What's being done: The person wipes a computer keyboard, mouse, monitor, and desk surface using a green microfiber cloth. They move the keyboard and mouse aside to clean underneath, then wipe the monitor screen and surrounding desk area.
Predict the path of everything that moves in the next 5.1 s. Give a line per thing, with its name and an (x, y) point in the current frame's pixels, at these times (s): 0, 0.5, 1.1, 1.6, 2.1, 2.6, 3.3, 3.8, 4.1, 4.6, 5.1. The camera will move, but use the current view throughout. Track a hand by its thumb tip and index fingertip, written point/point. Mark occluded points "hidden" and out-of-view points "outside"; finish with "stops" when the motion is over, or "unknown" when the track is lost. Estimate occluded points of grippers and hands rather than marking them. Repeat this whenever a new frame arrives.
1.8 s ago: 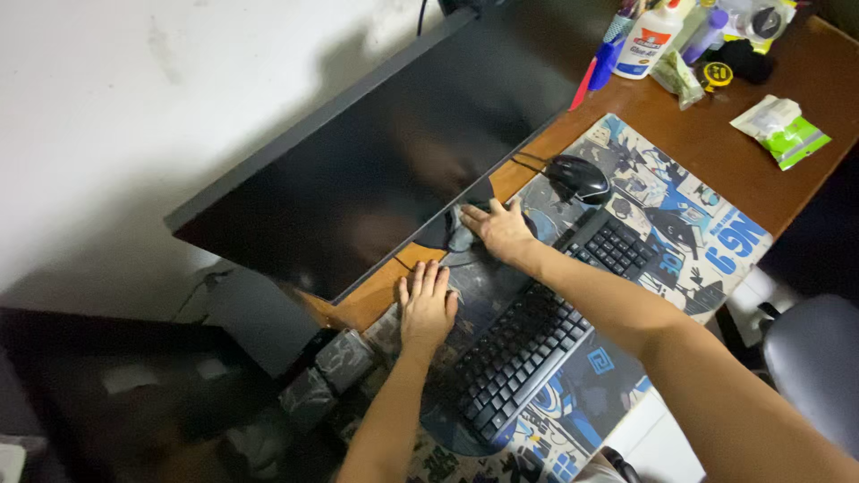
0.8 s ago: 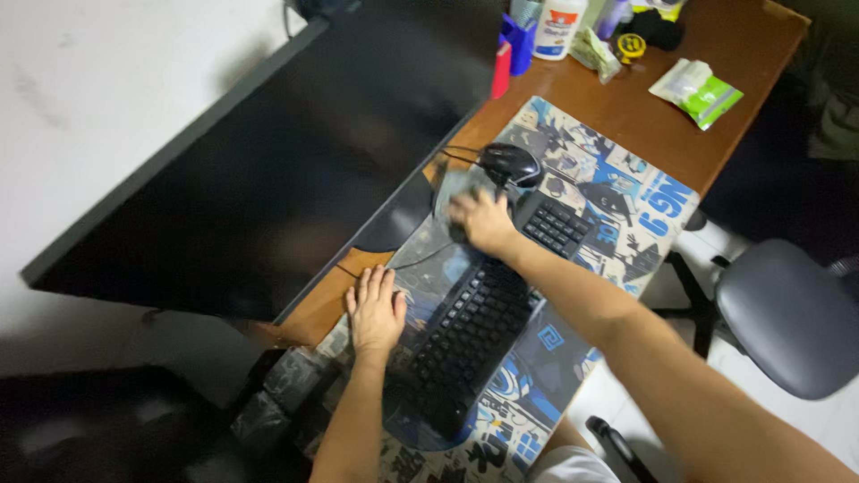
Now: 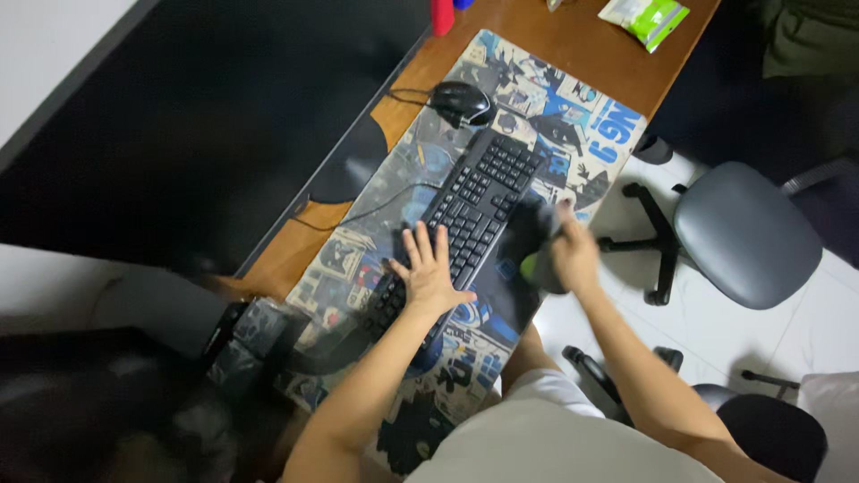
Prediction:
grey and green cleaning cloth: (546, 251) (414, 338) (481, 225) (574, 166) (501, 173) (480, 166) (564, 123) (428, 109) (502, 82) (565, 168) (620, 289)
black keyboard: (460, 235) (450, 202) (397, 205) (394, 220) (404, 232) (396, 273) (405, 266) stops
black wired mouse: (460, 102) (460, 102) (460, 102) (460, 102) (460, 102) (460, 102) (445, 125) (400, 171) (394, 186) (394, 139) (394, 139)
comic print desk mat: (463, 248) (463, 248) (463, 248) (463, 248) (463, 248) (463, 248) (463, 248) (463, 248) (463, 248) (463, 248) (438, 262)
left hand: (472, 299)/(437, 225) (458, 251)/(417, 178) (389, 250)/(360, 194) (390, 262)/(353, 201) (412, 283)/(366, 209) (411, 347)/(380, 274) (450, 141)/(444, 89) (378, 167)/(401, 136) (386, 195)/(395, 150) (535, 348)/(547, 297) (530, 309)/(540, 290)
right hand: (560, 238)/(556, 210) (445, 368)/(412, 367) (491, 267)/(480, 252) (583, 183)/(575, 165) (516, 203)/(497, 185) (496, 185)/(482, 169) (558, 144)/(553, 123) (435, 142)/(416, 129) (501, 108)/(490, 86) (582, 194)/(571, 177) (632, 273)/(631, 254)

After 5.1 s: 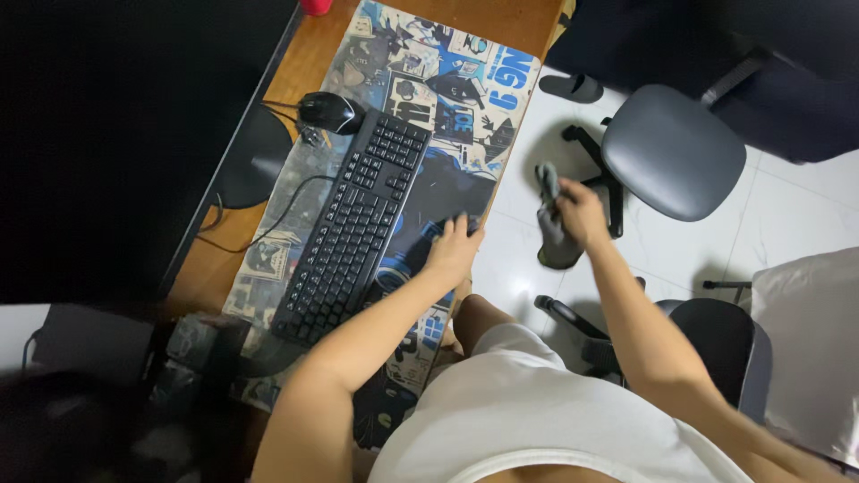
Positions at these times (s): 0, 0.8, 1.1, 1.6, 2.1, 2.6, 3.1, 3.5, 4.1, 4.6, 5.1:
grey and green cleaning cloth: (553, 217) (465, 152) (416, 221) (489, 81) (471, 122) (485, 58) (473, 109) (311, 149) outside (104, 23) outside
comic print desk mat: (380, 221) (359, 207) (363, 201) (365, 179) (354, 206) (347, 209) stops
left hand: (471, 250)/(479, 231) (361, 199)/(375, 182) (360, 204)/(374, 185) (379, 210)/(393, 189) (436, 235)/(433, 203) (418, 228)/(420, 209) (414, 235)/(417, 218) (257, 222)/(250, 210) outside outside outside
right hand: (561, 200)/(558, 182) (477, 176)/(475, 167) (435, 243)/(415, 237) (485, 101)/(478, 95) (477, 95)/(471, 99) (487, 55)/(489, 46) (488, 97)/(482, 95) (329, 145)/(311, 123) outside outside outside

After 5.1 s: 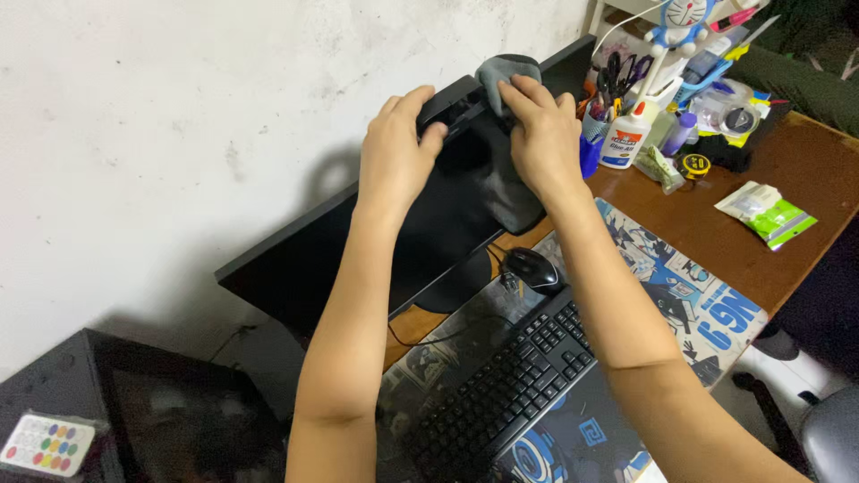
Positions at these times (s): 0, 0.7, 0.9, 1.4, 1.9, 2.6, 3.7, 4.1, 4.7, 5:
grey and green cleaning cloth: (507, 127) (507, 162) (528, 107) (509, 122) (511, 141) (449, 128) (500, 162) (461, 216) (493, 165) (513, 144)
black webcam: (447, 105) (431, 119) (431, 124) (420, 137) (406, 140) (409, 146) (415, 143) (404, 152) (410, 143) (416, 144)
left hand: (441, 127)/(427, 86) (429, 139)/(419, 105) (426, 147)/(416, 113) (414, 157)/(405, 125) (395, 165)/(377, 120) (399, 170)/(367, 112) (393, 176)/(392, 135) (401, 171)/(387, 138) (409, 156)/(383, 129) (412, 160)/(387, 134)
right hand: (527, 126)/(501, 85) (508, 141)/(474, 128) (543, 104)/(516, 83) (526, 128)/(494, 105) (533, 123)/(498, 94) (469, 141)/(429, 114) (507, 136)/(477, 101) (463, 214)/(460, 162) (497, 161)/(508, 104) (529, 119)/(514, 83)

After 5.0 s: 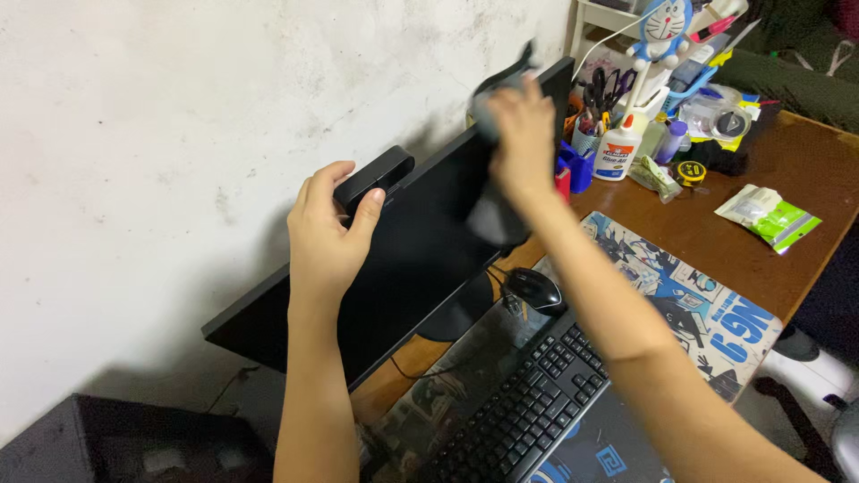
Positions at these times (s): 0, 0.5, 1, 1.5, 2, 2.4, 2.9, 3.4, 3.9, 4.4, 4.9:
grey and green cleaning cloth: (494, 161) (532, 165) (518, 174) (487, 276) (534, 265) (505, 314) (367, 419) (391, 409) (464, 346) (458, 365) (471, 350)
black webcam: (374, 178) (374, 178) (375, 177) (381, 172) (386, 175) (401, 193) (410, 186) stops
left hand: (378, 190)/(351, 164) (378, 191)/(353, 162) (383, 189)/(356, 162) (387, 187)/(360, 157) (389, 201)/(363, 168) (401, 231)/(367, 196) (220, 347)/(182, 333) (173, 424)/(154, 406) (466, 404)/(455, 373) (465, 380)/(434, 354) (473, 377)/(436, 347)
right hand: (509, 134)/(490, 99) (539, 144)/(564, 91) (523, 158)/(545, 109) (499, 248)/(521, 222) (537, 234)/(545, 213) (503, 309)/(494, 288) (369, 428)/(352, 403) (418, 423)/(402, 411) (476, 376)/(467, 350) (433, 350)/(431, 316) (437, 347)/(438, 316)

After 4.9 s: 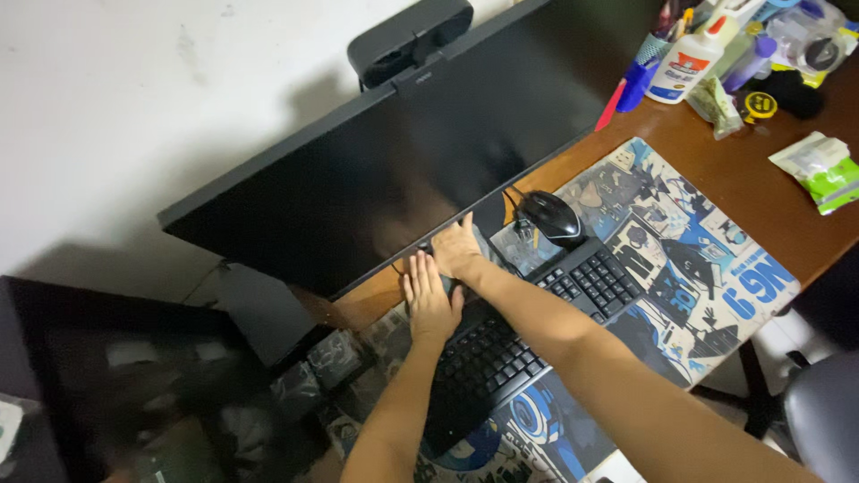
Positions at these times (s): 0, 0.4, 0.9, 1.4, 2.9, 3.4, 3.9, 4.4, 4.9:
grey and green cleaning cloth: (463, 262) (470, 249) (487, 270) (612, 395) (675, 338) (772, 299) (728, 300) (643, 170) (752, 227)
black keyboard: (513, 346) (513, 346) (513, 346) (513, 346) (529, 329) (534, 325) (561, 326) stops
left hand: (462, 288)/(427, 255) (471, 297)/(451, 263) (463, 302)/(450, 276) (507, 331)/(490, 289) (562, 396)/(539, 306) (571, 397)/(540, 311) (628, 230)/(622, 198) (622, 205)/(605, 169) (632, 202)/(615, 168)
right hand: (427, 255)/(431, 224) (463, 254)/(469, 223) (505, 269)/(493, 247) (581, 418)/(611, 377) (701, 354)/(718, 344) (769, 307)/(784, 284) (744, 326)/(739, 303) (626, 187)/(624, 161) (745, 256)/(751, 225)

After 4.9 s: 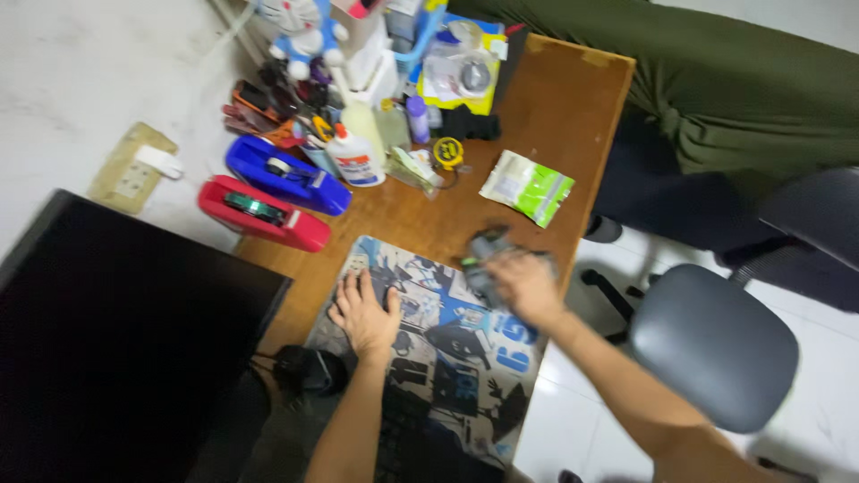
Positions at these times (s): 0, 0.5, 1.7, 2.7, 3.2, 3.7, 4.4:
grey and green cleaning cloth: (491, 262) (517, 256) (532, 170) (550, 82) (612, 20) (557, 175) (496, 341)
green and white plastic packet: (528, 186) (528, 186) (441, 179) (431, 184) stops
left hand: (394, 290)/(363, 270) (394, 289)/(365, 271) (445, 198)/(428, 176) (546, 138)/(538, 108) (545, 139)/(531, 117) (516, 167)/(509, 148) (507, 424)/(490, 383)
right hand: (501, 287)/(488, 262) (532, 283)/(515, 264) (531, 201)/(527, 178) (543, 110)/(546, 83) (595, 32)/(604, 5) (558, 192)/(554, 169) (523, 360)/(509, 336)

